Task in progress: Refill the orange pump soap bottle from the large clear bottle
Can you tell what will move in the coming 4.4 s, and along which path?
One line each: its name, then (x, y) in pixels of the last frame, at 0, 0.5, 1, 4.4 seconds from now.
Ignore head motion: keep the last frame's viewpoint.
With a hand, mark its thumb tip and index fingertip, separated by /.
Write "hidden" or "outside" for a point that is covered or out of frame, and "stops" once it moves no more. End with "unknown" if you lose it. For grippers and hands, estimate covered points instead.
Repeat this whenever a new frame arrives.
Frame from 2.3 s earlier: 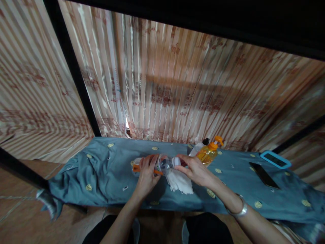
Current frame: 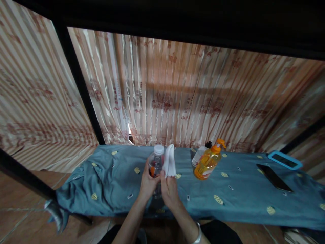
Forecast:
large clear plastic bottle with white cap: (156, 168) (163, 174) (149, 181) (152, 167)
white paper tissue: hidden (171, 152) (163, 158) (169, 177)
black smartphone: (274, 178) (274, 178) (274, 178) (258, 218)
left hand: (163, 172)/(155, 157) (170, 178)/(160, 159) (161, 176)/(160, 168) (157, 206)/(140, 189)

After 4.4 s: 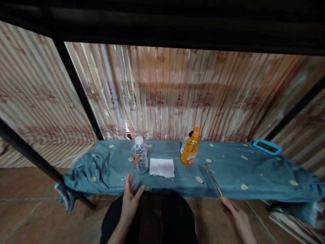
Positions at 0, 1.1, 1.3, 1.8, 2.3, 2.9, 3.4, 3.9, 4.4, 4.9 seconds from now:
black smartphone: (214, 182) (171, 171) (163, 158) (162, 152) (165, 155) (165, 156) stops
left hand: (142, 182)/(130, 172) (168, 163)/(176, 165) (160, 151)/(169, 154) (158, 154)/(169, 157) (160, 154)/(172, 158) stops
right hand: (221, 197)/(221, 199) (171, 190)/(180, 180) (168, 173)/(170, 171) (163, 172)/(163, 172) (166, 174)/(166, 173) (165, 172)/(166, 173) (166, 173)/(166, 173) (167, 172)/(166, 172) stops

